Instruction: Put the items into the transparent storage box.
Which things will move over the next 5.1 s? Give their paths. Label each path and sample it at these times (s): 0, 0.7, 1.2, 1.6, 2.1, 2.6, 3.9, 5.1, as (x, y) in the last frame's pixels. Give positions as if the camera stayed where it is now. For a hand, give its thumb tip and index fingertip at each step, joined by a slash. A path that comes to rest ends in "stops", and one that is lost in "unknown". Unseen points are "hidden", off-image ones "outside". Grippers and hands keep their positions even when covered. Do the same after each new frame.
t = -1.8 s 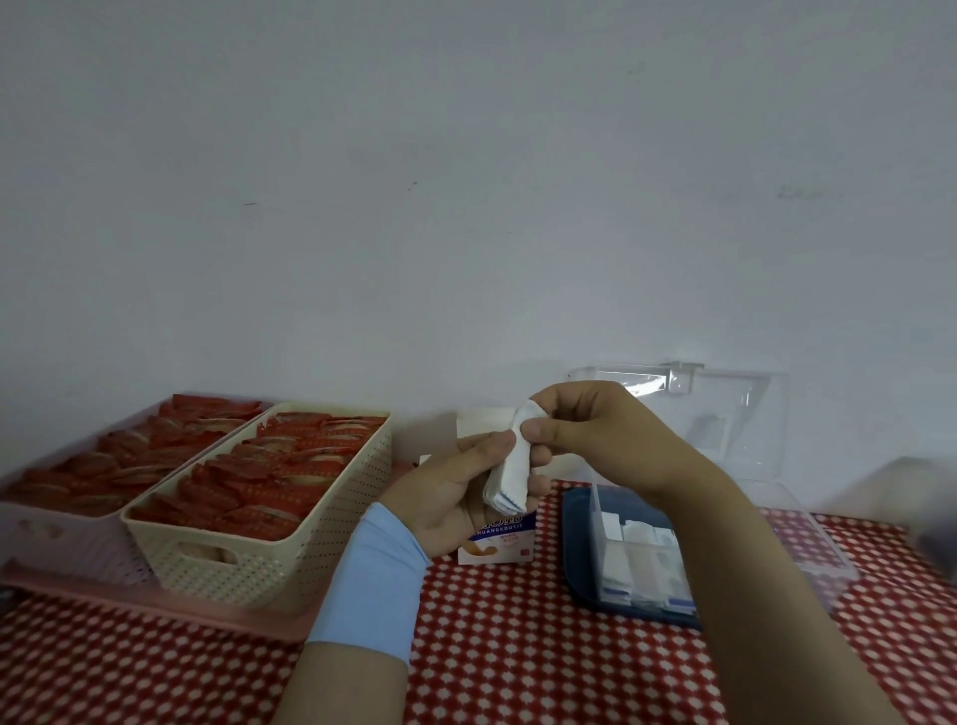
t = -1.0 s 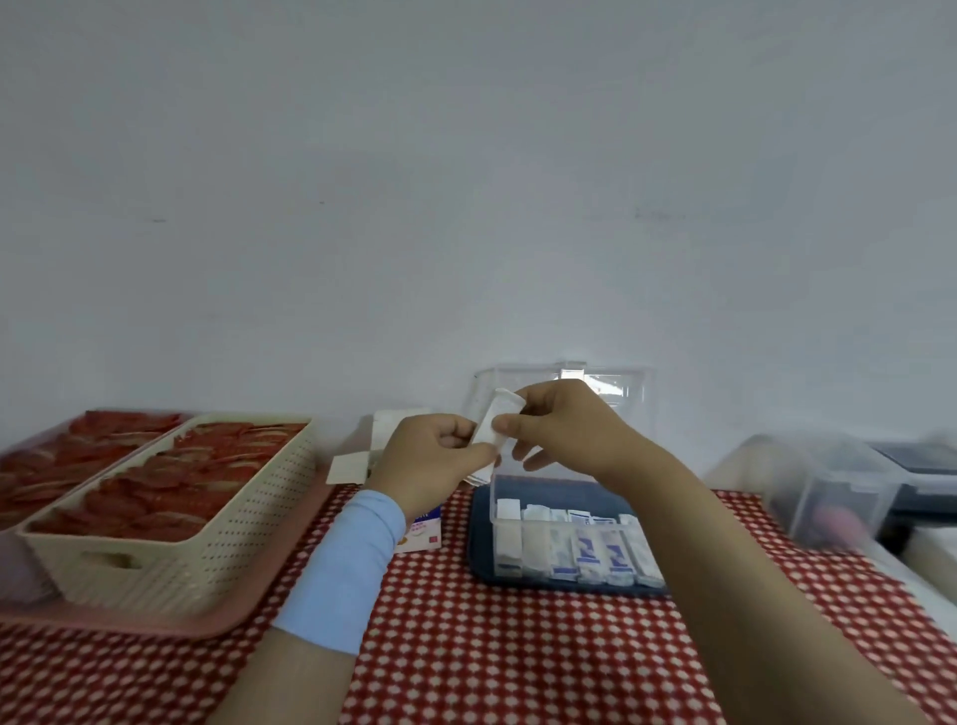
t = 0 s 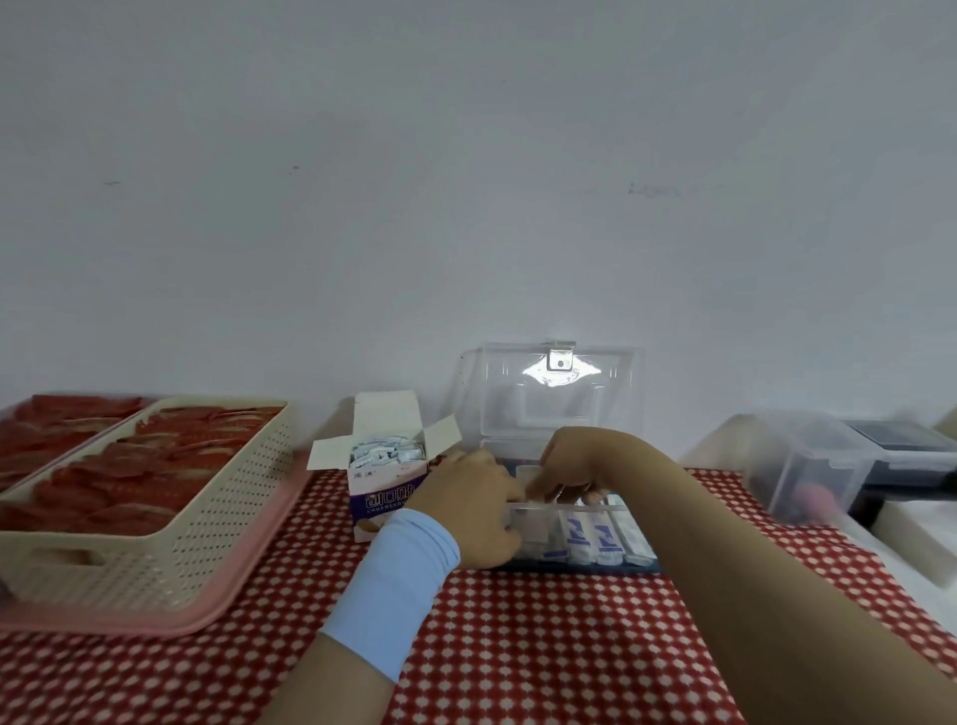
stack of blue-printed wrapped bandages: hidden hidden hidden hidden hidden (363, 436) (393, 417) (408, 420)
left hand: (520, 522)/(522, 512) (525, 517)/(512, 533) (503, 455)/(522, 437) (356, 433)/(374, 422) (346, 432)/(365, 411) (359, 435)/(369, 443) (392, 394)/(419, 396) (409, 411)/(433, 408)
right hand: (534, 499)/(548, 498) (527, 488)/(544, 498) (541, 434)/(550, 450) (433, 405)/(417, 406) (378, 448)/(374, 441) (378, 420)/(383, 421) (410, 396)/(416, 355) (382, 483)/(419, 435)

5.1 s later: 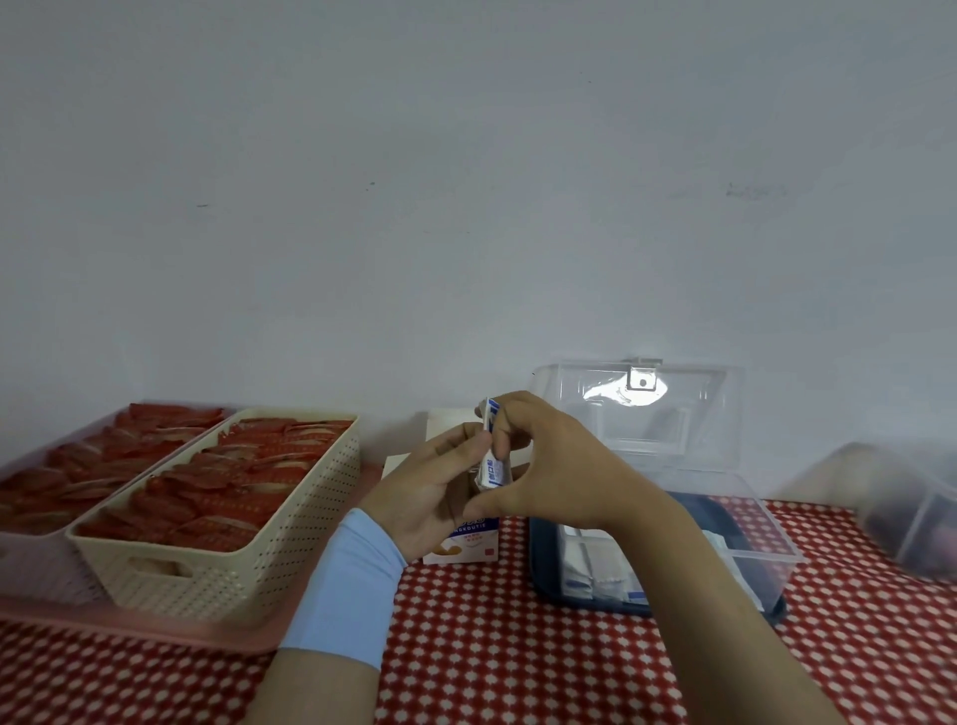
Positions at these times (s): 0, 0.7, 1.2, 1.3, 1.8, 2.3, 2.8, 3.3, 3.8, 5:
stack of blue-printed wrapped bandages: (492, 445) (540, 472) (667, 455) (663, 482) (638, 540) (638, 559) stops
left hand: (490, 434)/(512, 430) (536, 456)/(556, 457) (622, 471)/(628, 477) (646, 509)/(633, 514) (626, 600)/(587, 548) (624, 582)/(585, 558) (593, 471)/(599, 441) (444, 446)/(455, 439) (451, 437)/(474, 438) (502, 469)/(530, 454)
right hand: (464, 511)/(501, 460) (552, 441)/(537, 448) (671, 435)/(670, 442) (663, 459)/(665, 471) (630, 515)/(640, 521) (627, 528)/(648, 511) (655, 474)/(660, 484) (496, 427)/(482, 427) (511, 428)/(509, 434) (567, 514)/(576, 505)

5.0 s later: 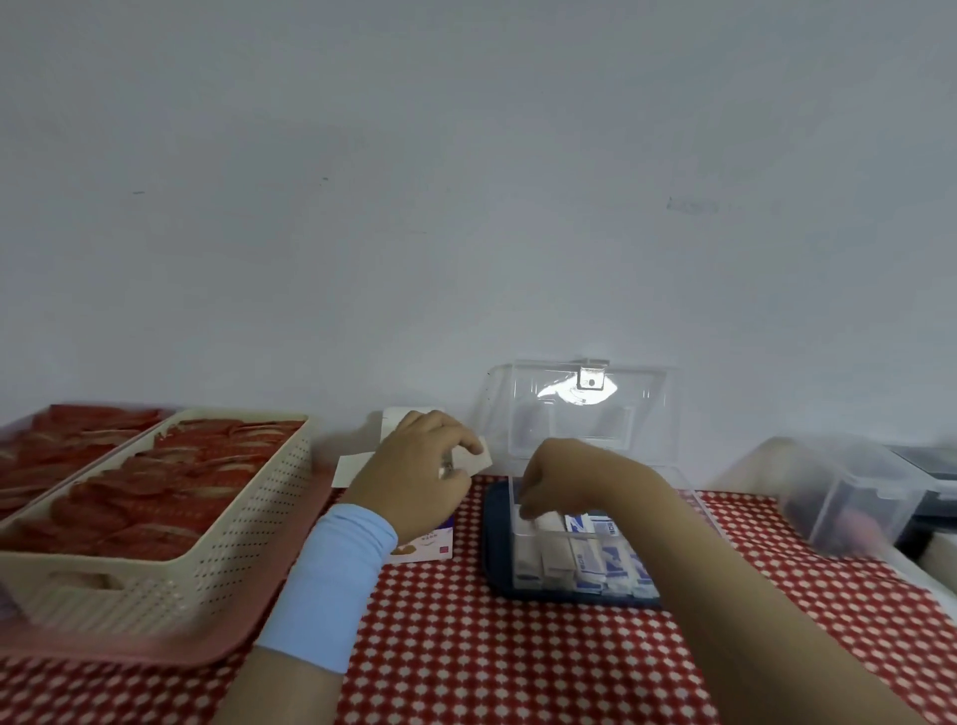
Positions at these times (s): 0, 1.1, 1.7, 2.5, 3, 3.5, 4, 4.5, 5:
thick stack of white wrapped bandages: hidden (421, 466) (415, 454) (418, 430) (402, 436) (388, 425) (347, 415) (358, 423) (358, 421)
left hand: (457, 467)/(484, 452) (416, 455)/(402, 477) (405, 433)/(389, 455) (407, 416)/(409, 426) (399, 417)/(429, 418) (388, 411)/(418, 408) (352, 400)/(356, 407) (379, 416)/(368, 422) (375, 415)/(366, 423)
right hand: (520, 509)/(528, 501) (434, 439)/(426, 444) (432, 435)/(428, 427) (441, 396)/(428, 397) (419, 403)/(397, 372) (376, 482)/(401, 438) (406, 457)/(394, 449) (394, 466)/(389, 478) (411, 448)/(395, 447)

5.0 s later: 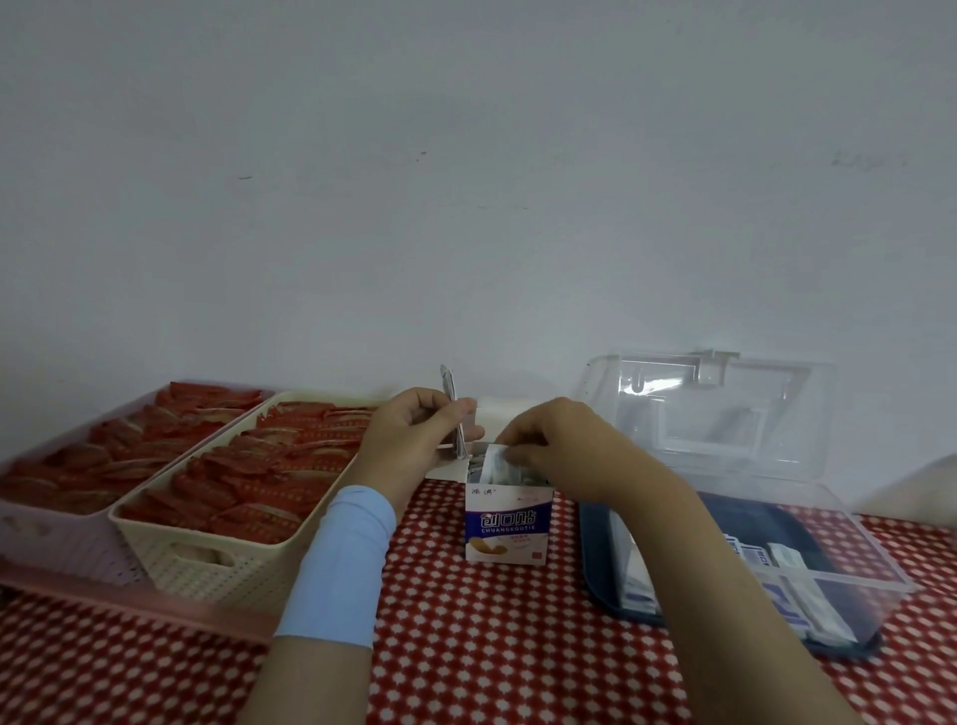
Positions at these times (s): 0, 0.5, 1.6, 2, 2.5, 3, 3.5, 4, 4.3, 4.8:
thick stack of white wrapped bandages: (453, 411) (477, 427) (483, 420) (476, 423) (453, 413) (479, 425) (486, 419) (492, 418) (516, 432) (625, 472)
left hand: (471, 406)/(461, 414) (479, 419)/(492, 422) (475, 406)/(506, 404) (471, 404)/(497, 400) (453, 401)/(464, 403) (487, 418)/(513, 414) (487, 404)/(510, 407) (494, 402)/(523, 403) (513, 415)/(544, 411) (625, 456)/(639, 461)
right hand: (507, 443)/(489, 441) (514, 385)/(501, 396) (460, 486)/(492, 430) (474, 425)/(491, 404) (516, 444)/(516, 444) (505, 390)/(498, 390) (474, 447)/(500, 417) (462, 486)/(500, 420) (535, 390)/(528, 355) (644, 444)/(638, 449)

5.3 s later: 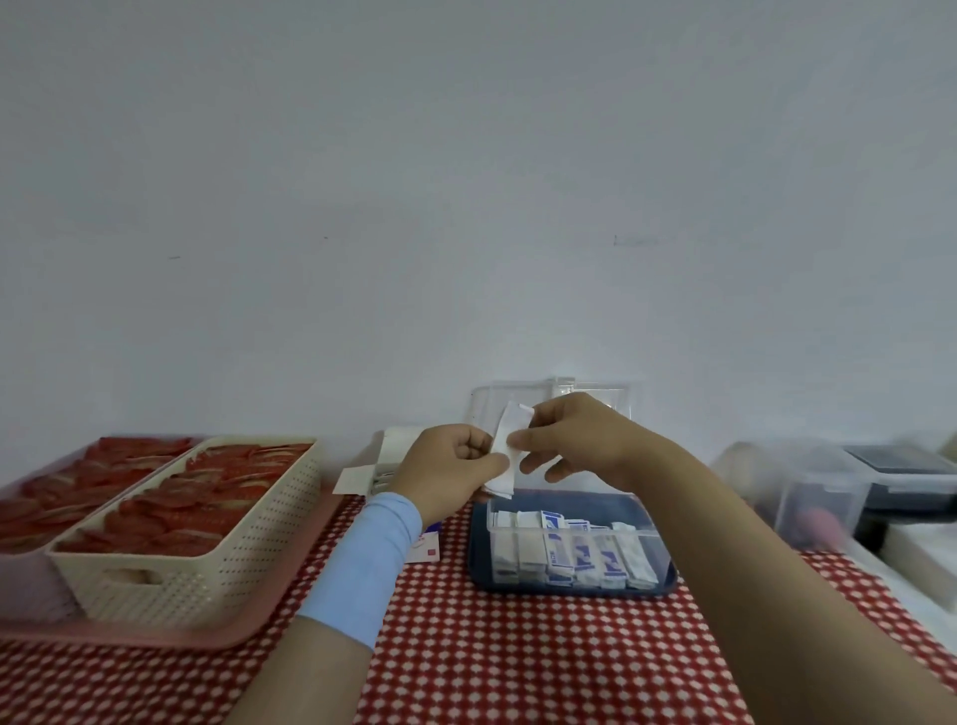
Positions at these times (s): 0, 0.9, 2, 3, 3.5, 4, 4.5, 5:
thick stack of white wrapped bandages: (508, 450) (508, 511) (531, 539) (531, 539) (531, 539) (531, 539) hidden hidden
left hand: (503, 457)/(504, 454) (487, 491)/(491, 520) (479, 466)/(486, 496) (545, 546)/(532, 551) (540, 552)/(517, 557) (525, 485)/(542, 467) (376, 462)/(392, 455) (382, 465)/(403, 453)
right hand: (512, 439)/(510, 442) (519, 507)/(522, 508) (568, 494)/(573, 498) (582, 513)/(594, 516) (579, 517)/(578, 513) (575, 486)/(577, 489) (428, 441)/(415, 443) (418, 466)/(420, 467)

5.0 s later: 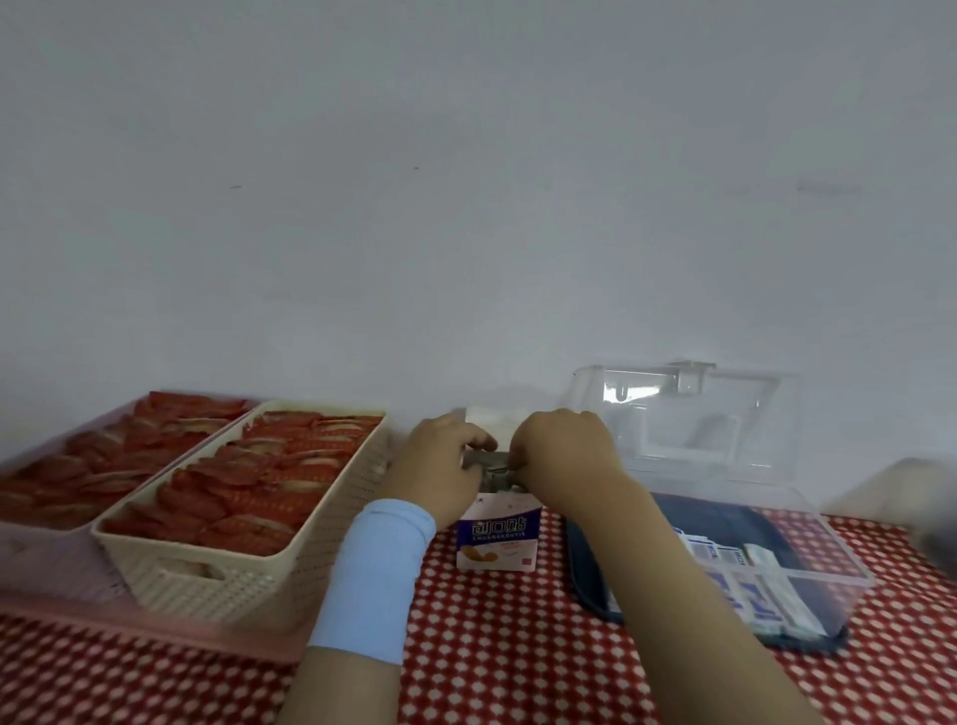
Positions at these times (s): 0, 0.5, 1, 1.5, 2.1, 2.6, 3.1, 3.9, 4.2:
stack of pale blue-patterned wrapped bandages: hidden (501, 455) (507, 444) (496, 422) (492, 429) (501, 456) (532, 441) (705, 483) (735, 532)
left hand: (473, 453)/(497, 440) (497, 447)/(497, 464) (501, 418)/(527, 424) (491, 405)/(515, 408) (495, 410)/(523, 414) (502, 440)/(532, 440) (528, 446)/(529, 438) (688, 517)/(673, 505) (732, 595)/(679, 582)
right hand: (512, 456)/(513, 457) (508, 434)/(510, 435) (530, 404)/(519, 404) (489, 425)/(506, 388) (466, 496)/(508, 447) (517, 428)/(503, 429) (548, 417)/(538, 419) (714, 465)/(712, 471) (737, 515)/(737, 518)

